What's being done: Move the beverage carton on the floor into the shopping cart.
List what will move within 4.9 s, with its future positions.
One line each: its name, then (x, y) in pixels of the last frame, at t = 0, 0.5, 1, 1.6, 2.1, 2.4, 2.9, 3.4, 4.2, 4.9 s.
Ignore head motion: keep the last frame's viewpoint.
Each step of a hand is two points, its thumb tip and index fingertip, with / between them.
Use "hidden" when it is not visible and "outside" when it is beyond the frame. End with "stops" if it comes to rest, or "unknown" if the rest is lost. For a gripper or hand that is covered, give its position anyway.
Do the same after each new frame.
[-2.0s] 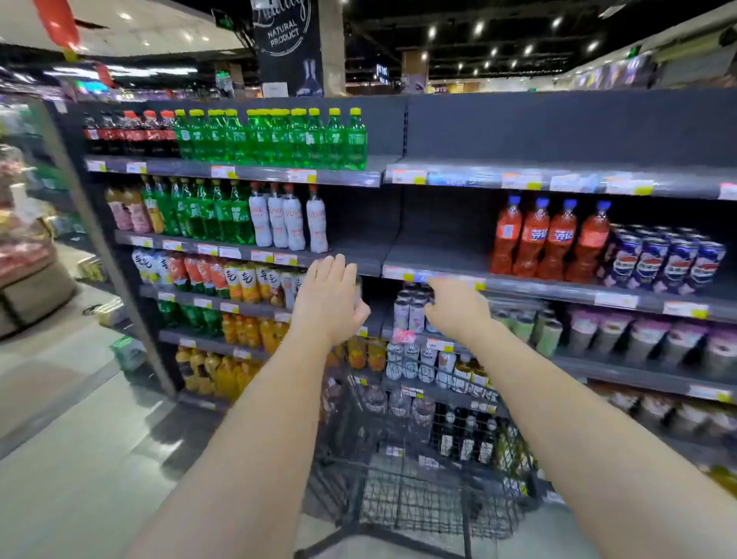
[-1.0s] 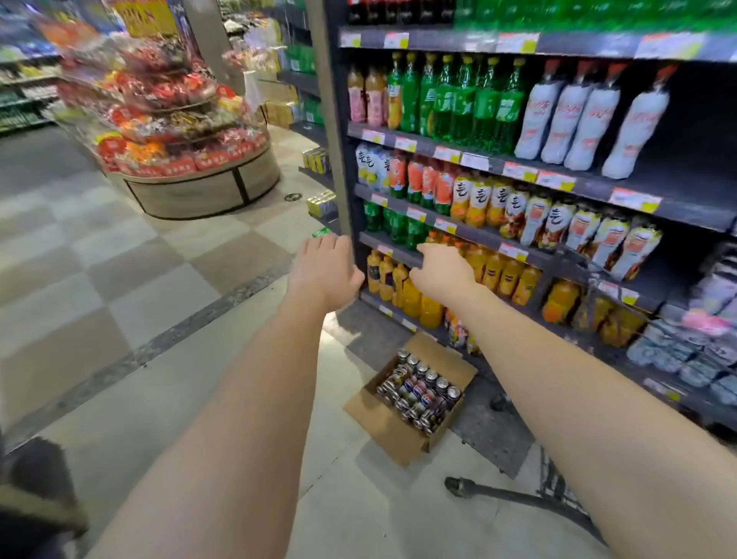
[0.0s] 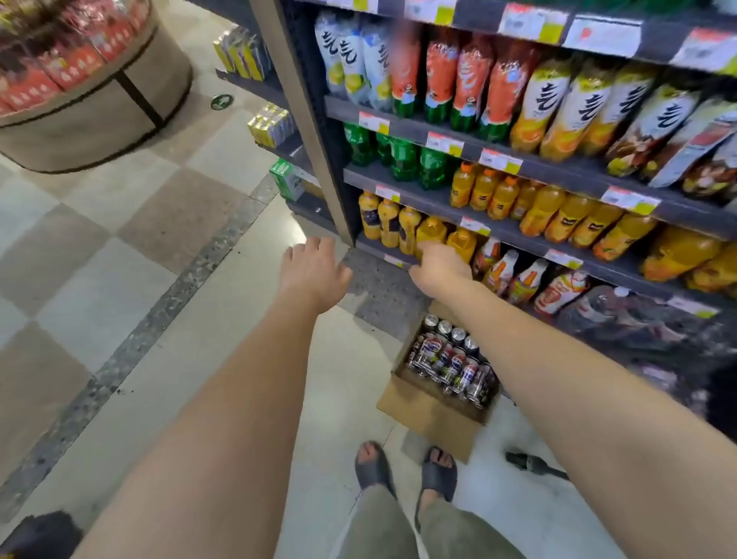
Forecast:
open cardboard beverage carton: (447, 371) (447, 371) (447, 371) (449, 369) (448, 370) (445, 372) (445, 375) (452, 366) (456, 368) (417, 435)
left hand: (342, 262)/(329, 242) (400, 276)/(392, 265) (414, 313)/(407, 303) (417, 344)/(411, 328) (413, 338)/(411, 325) (411, 339)/(412, 330) (411, 339)/(414, 329) (407, 324)/(408, 313) (391, 317)/(394, 300) (354, 354)/(367, 340)
right hand: (413, 263)/(415, 250) (471, 307)/(477, 307) (496, 348)/(502, 353) (493, 380)/(504, 380) (496, 387)/(503, 383) (493, 388)/(499, 381) (496, 391)/(502, 386) (509, 381)/(514, 374) (538, 381)/(548, 370) (519, 497)/(541, 478)

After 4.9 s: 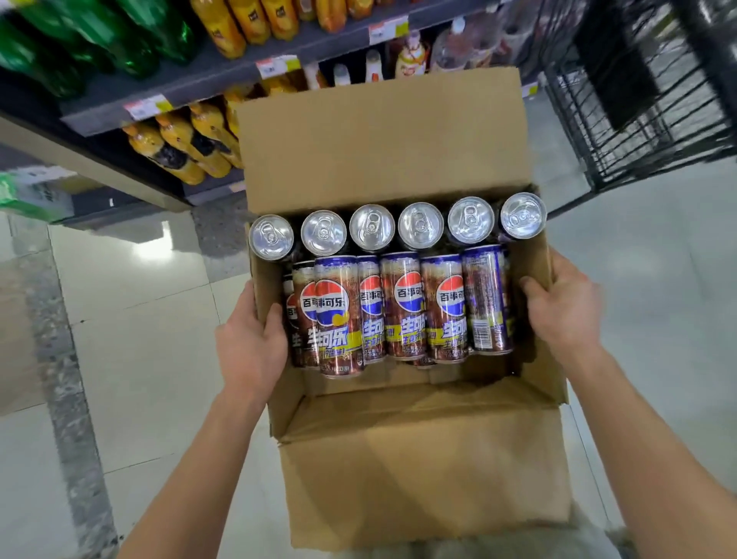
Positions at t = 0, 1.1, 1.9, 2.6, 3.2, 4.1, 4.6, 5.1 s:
open cardboard beverage carton: (403, 313) (731, 516) outside outside outside outside outside outside
left hand: (273, 304)/(273, 277) (581, 485)/(579, 448) outside outside outside outside outside (696, 1)/outside
right hand: (525, 277)/(530, 244) outside outside outside outside outside outside outside

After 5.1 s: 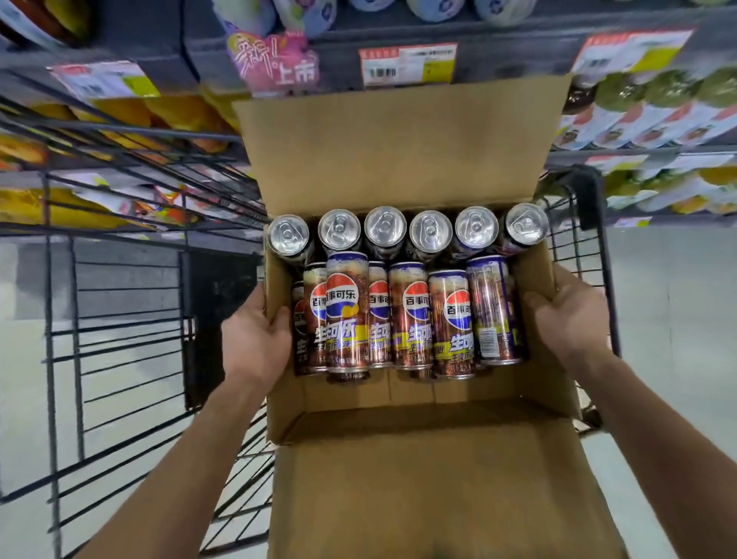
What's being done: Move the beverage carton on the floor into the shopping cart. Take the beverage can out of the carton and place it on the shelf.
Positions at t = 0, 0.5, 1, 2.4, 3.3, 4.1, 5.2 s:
open cardboard beverage carton: (415, 323) (402, 302) (397, 305) (722, 217) stops
brown Pepsi can with blue rim: (347, 311) (347, 311) (347, 311) (370, 303) (396, 111) outside outside
brown Pepsi can with blue rim: (494, 310) (494, 310) (494, 310) (466, 300) (614, 306) hidden hidden
left hand: (281, 306)/(282, 288) (309, 296)/(304, 284) (314, 298)/(301, 284) (383, 303)/(352, 286) (388, 311)/(221, 121) unknown
right hand: (532, 292)/(532, 268) (498, 286)/(500, 267) (498, 284)/(506, 263) (444, 290)/(472, 271) (513, 312)/outside unknown

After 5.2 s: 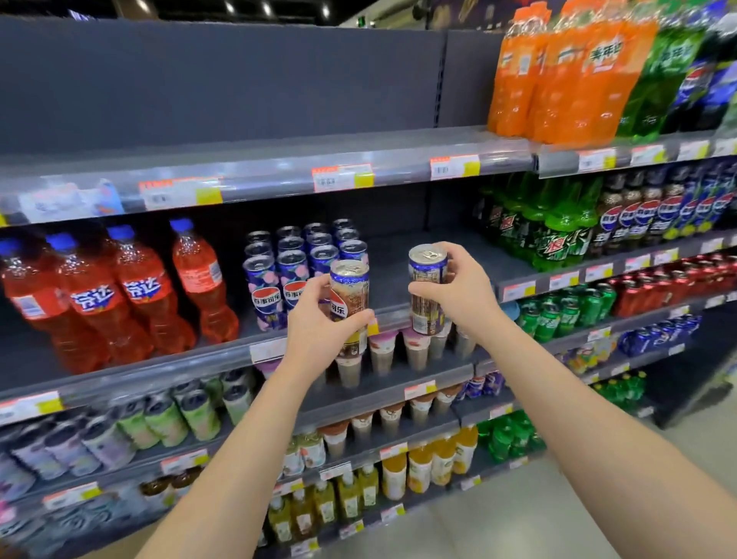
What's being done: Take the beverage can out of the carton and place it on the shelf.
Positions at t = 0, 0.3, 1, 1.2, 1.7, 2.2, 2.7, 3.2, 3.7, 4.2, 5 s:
brown Pepsi can with blue rim: (350, 307) (354, 290) (365, 285) (368, 286) (372, 287) (377, 286) (400, 269) (418, 255) (408, 248) (405, 240) (403, 238)
brown Pepsi can with blue rim: (427, 288) (406, 270) (387, 257) (384, 254) (382, 243) (380, 241) (378, 236) stops
left hand: (371, 313)/(339, 278) (376, 290)/(342, 263) (396, 279)/(359, 262) (396, 281)/(367, 261) (399, 284)/(369, 261) (402, 282)/(373, 259) (426, 267)/(395, 244) (441, 259)/(412, 229) (427, 258)/(405, 225) (425, 262)/(407, 233) (422, 258)/(412, 234)
right hand: (409, 288)/(428, 251) (393, 268)/(408, 238) (380, 257)/(388, 229) (378, 251)/(383, 223) (376, 243)/(385, 216) (373, 240)/(385, 212) (414, 234)/(407, 231) (419, 247)/(419, 228) (407, 244)/(414, 220) (404, 236)/(412, 211) (409, 238)/(423, 214)

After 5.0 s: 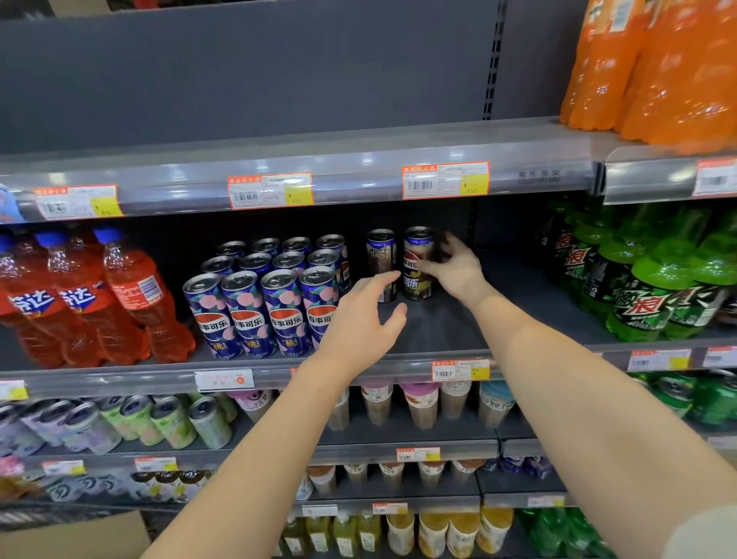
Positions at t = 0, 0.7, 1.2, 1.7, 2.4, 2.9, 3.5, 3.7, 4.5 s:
left hand: (401, 303)/(395, 267) (382, 334)/(374, 295) (219, 450)/(227, 391) outside outside outside outside outside outside
right hand: (415, 266)/(446, 235) (436, 320)/(439, 284) (320, 438)/(335, 381) outside outside outside outside outside outside

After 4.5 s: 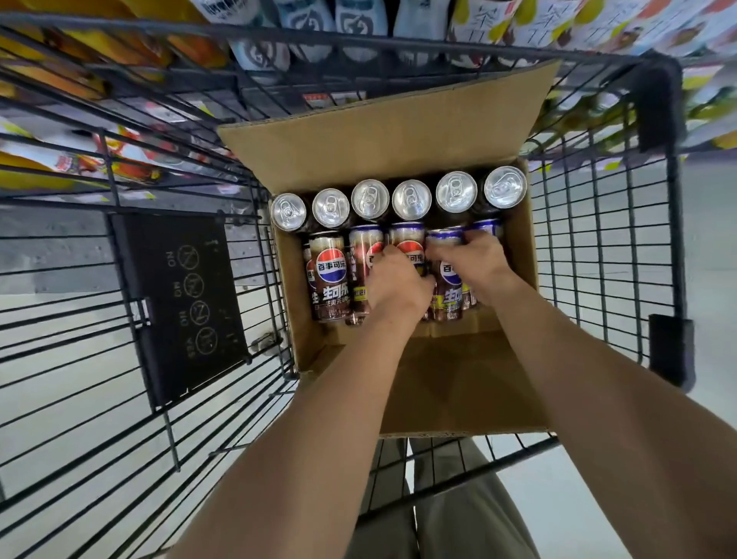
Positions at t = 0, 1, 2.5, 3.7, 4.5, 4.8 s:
brown Pepsi can with blue rim: (408, 260) (390, 254) hidden hidden hidden hidden
brown Pepsi can with blue rim: (446, 272) (478, 266) hidden hidden hidden hidden
left hand: (428, 276)/(395, 259) (427, 275)/(382, 238) unknown
right hand: (421, 252)/(440, 248) (447, 245)/(476, 196) unknown

